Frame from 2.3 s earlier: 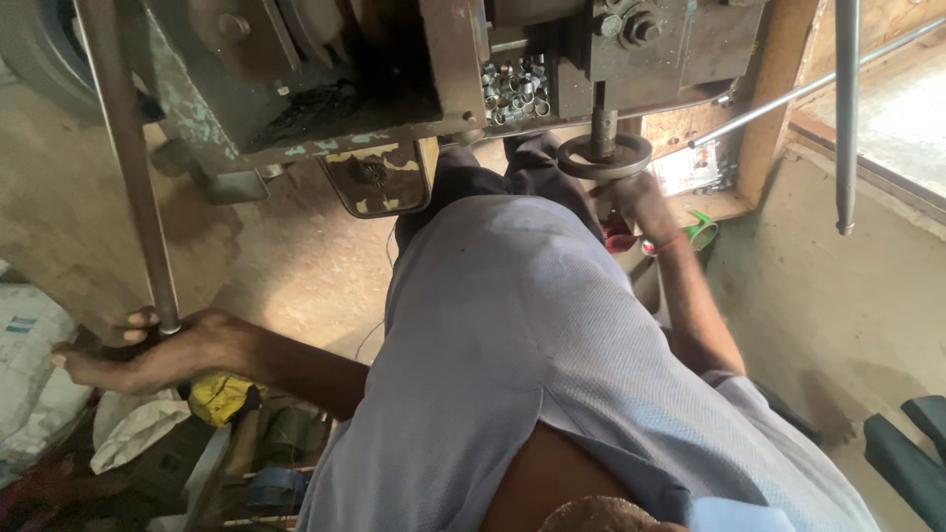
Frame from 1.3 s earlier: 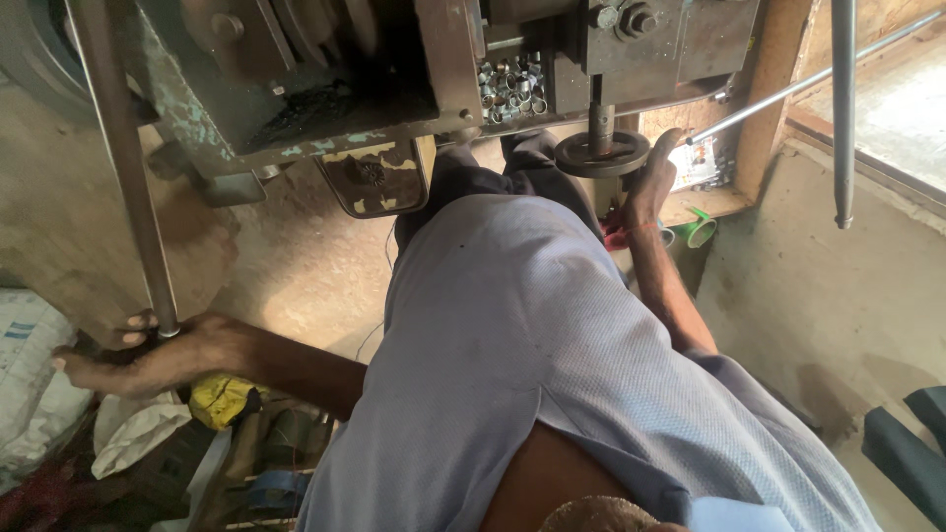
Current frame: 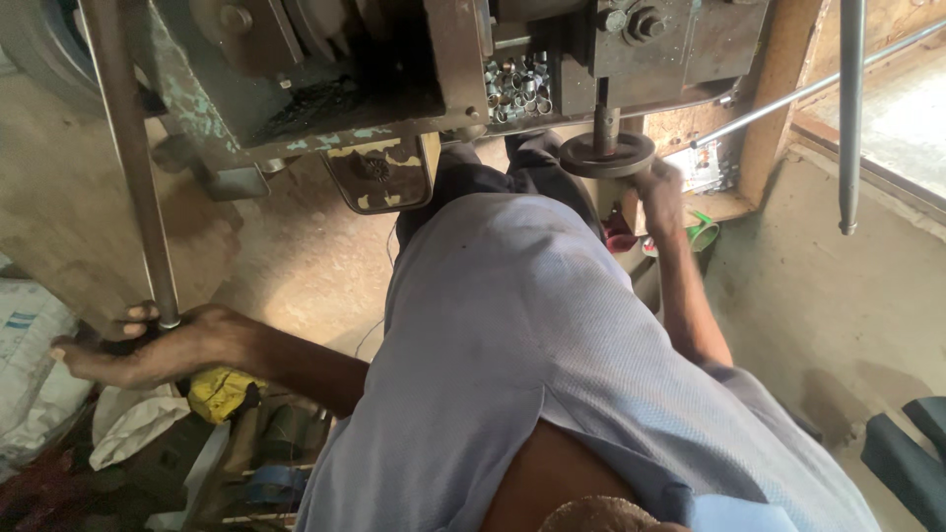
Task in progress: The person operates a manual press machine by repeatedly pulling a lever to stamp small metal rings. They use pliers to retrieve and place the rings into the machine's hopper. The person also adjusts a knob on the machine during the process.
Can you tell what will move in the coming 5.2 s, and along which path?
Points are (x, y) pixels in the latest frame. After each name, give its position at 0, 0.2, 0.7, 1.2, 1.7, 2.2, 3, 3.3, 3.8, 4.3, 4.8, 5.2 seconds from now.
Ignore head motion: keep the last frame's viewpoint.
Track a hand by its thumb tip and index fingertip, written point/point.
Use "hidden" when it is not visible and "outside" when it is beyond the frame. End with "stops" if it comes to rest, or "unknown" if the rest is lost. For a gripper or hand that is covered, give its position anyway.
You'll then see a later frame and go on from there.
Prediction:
left hand: (81, 371)/(59, 341) (75, 371)/(57, 344) (76, 367)/(48, 351) (81, 365)/(50, 342) (112, 366)/(76, 333) (76, 362)/(53, 339) (81, 367)/(55, 341) (95, 367)/(52, 343) (85, 367)/(69, 328) stops
right hand: (616, 166)/(603, 167) (575, 168)/(571, 159) (679, 135)/(624, 144) (566, 159)/(570, 161) (574, 165)/(573, 165) (619, 178)/(606, 174) (679, 135)/(625, 146) (626, 157)/(606, 163) (591, 194)/(581, 194) (577, 189)/(579, 170) (632, 155)/(606, 170) (682, 136)/(628, 144)

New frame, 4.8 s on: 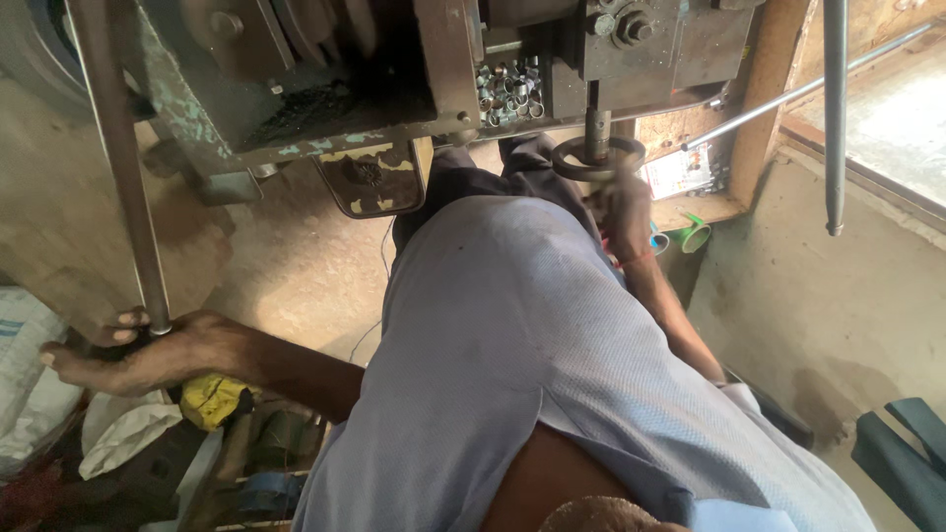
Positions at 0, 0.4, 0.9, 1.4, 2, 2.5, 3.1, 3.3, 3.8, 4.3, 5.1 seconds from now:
left hand: (71, 372)/(43, 354) (70, 374)/(42, 352) (71, 373)/(40, 350) (119, 365)/(77, 349) (68, 361)/(47, 342) (68, 366)/(41, 347) (72, 363)/(45, 343) (72, 359)/(45, 341) (83, 371)/(62, 341) (68, 371)/(42, 350) (78, 370)/(50, 350)
right hand: (624, 158)/(599, 173) (673, 140)/(620, 147) (571, 159)/(573, 157) (588, 163)/(579, 154) (570, 168)/(573, 151) (670, 138)/(616, 149) (561, 159)/(564, 154) (618, 165)/(607, 171) (577, 169)/(575, 158) (574, 174)/(569, 163) (627, 158)/(604, 174)

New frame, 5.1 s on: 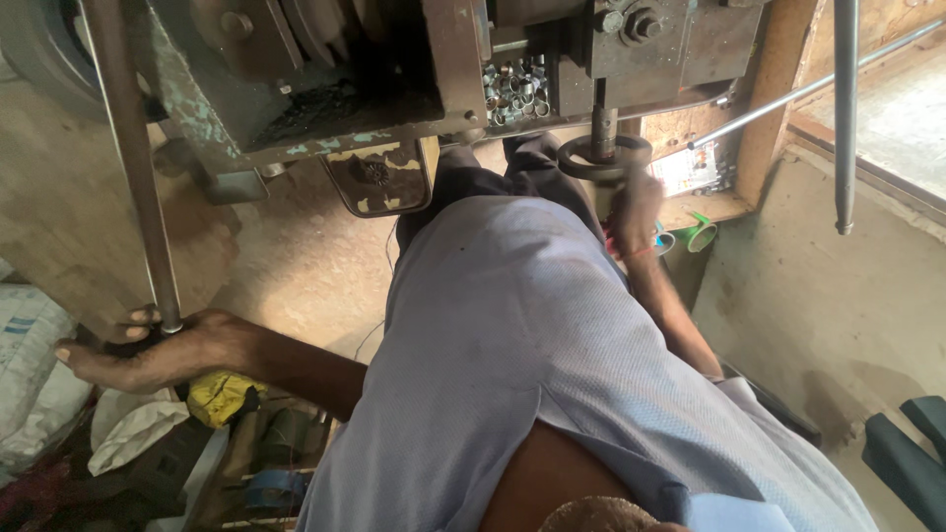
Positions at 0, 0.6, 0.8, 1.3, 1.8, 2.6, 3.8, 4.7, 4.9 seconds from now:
left hand: (82, 366)/(55, 347) (114, 351)/(62, 351) (106, 366)/(74, 343) (73, 368)/(48, 352) (76, 363)/(48, 350) (79, 365)/(49, 344) (72, 366)/(51, 351) (78, 364)/(50, 348) (91, 374)/(58, 347)
right hand: (630, 159)/(607, 175) (568, 185)/(568, 176) (601, 163)/(590, 161) (591, 166)/(581, 158) (678, 139)/(624, 146) (621, 171)/(611, 178) (650, 154)/(610, 159) (596, 157)/(592, 159) (575, 192)/(574, 192)

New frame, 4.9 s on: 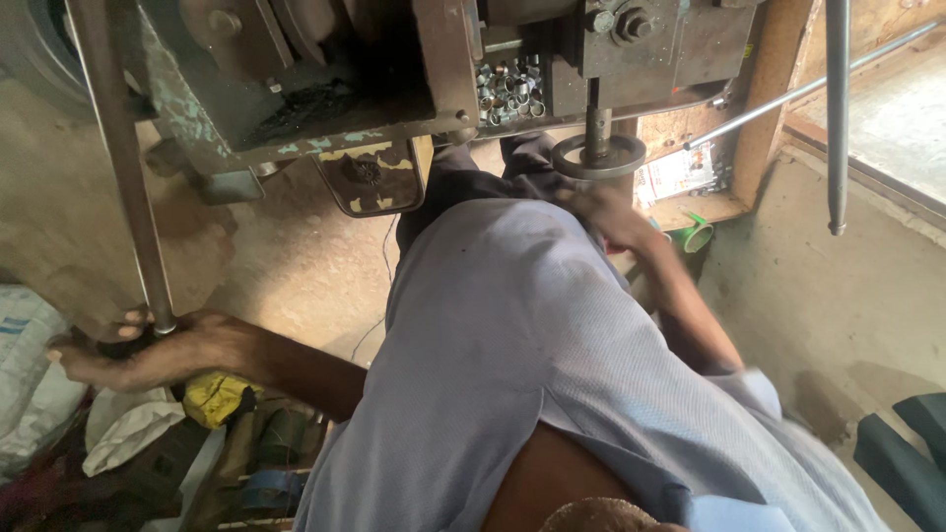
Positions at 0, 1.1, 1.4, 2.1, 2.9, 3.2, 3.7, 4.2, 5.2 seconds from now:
left hand: (86, 372)/(53, 346) (67, 365)/(41, 344) (70, 364)/(41, 348) (76, 364)/(64, 336) (75, 372)/(45, 346) (72, 368)/(45, 346) (80, 367)/(49, 344) (76, 360)/(50, 336) (73, 369)/(46, 350)
right hand: (573, 190)/(572, 190) (664, 148)/(614, 153) (675, 139)/(619, 154) (594, 194)/(588, 191) (582, 166)/(581, 150) (657, 150)/(610, 158) (665, 144)/(619, 176) (612, 187)/(599, 190) (589, 166)/(577, 166)

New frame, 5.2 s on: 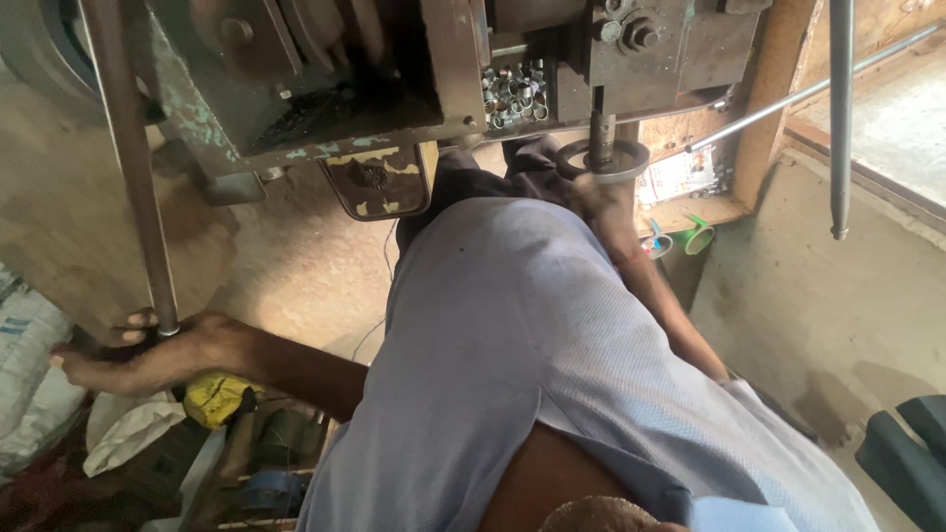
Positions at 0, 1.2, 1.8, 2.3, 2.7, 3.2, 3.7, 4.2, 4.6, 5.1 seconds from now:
long steel lever: (133, 166) (136, 165) (147, 168) (139, 165) (137, 167) (140, 171) (156, 172) (137, 168) stops
left hand: (77, 370)/(51, 351) (79, 367)/(57, 343) (80, 363)/(55, 343) (80, 369)/(55, 345) (78, 366)/(51, 353) (78, 367)/(53, 348) (105, 366)/(86, 333) (75, 367)/(50, 351) (76, 365)/(54, 352) (83, 366)/(58, 349)
right hand: (592, 169)/(579, 169) (610, 189)/(600, 187) (588, 189)/(587, 172) (645, 158)/(604, 171) (679, 143)/(624, 158) (582, 166)/(578, 161) (595, 171)/(582, 163) (594, 163)/(590, 153) (673, 150)/(624, 150) (661, 159)/(619, 174)

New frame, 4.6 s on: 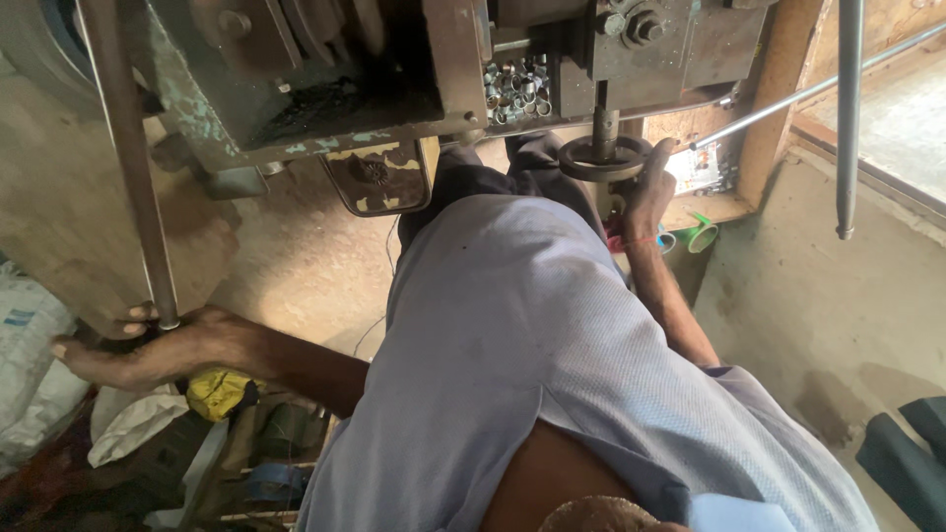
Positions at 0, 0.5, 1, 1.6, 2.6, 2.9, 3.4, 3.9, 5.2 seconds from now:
left hand: (74, 362)/(52, 349) (80, 363)/(56, 346) (80, 356)/(53, 340) (73, 361)/(53, 344) (75, 360)/(54, 344) (77, 360)/(52, 346) (100, 360)/(68, 341) (73, 357)/(49, 346) (76, 365)/(50, 347)
right hand: (672, 145)/(622, 146) (660, 155)/(618, 170) (616, 193)/(605, 194) (582, 187)/(583, 174) (677, 138)/(624, 157) (565, 167)/(570, 167) (572, 177)/(571, 165) (609, 177)/(599, 168) (590, 153)/(588, 151)

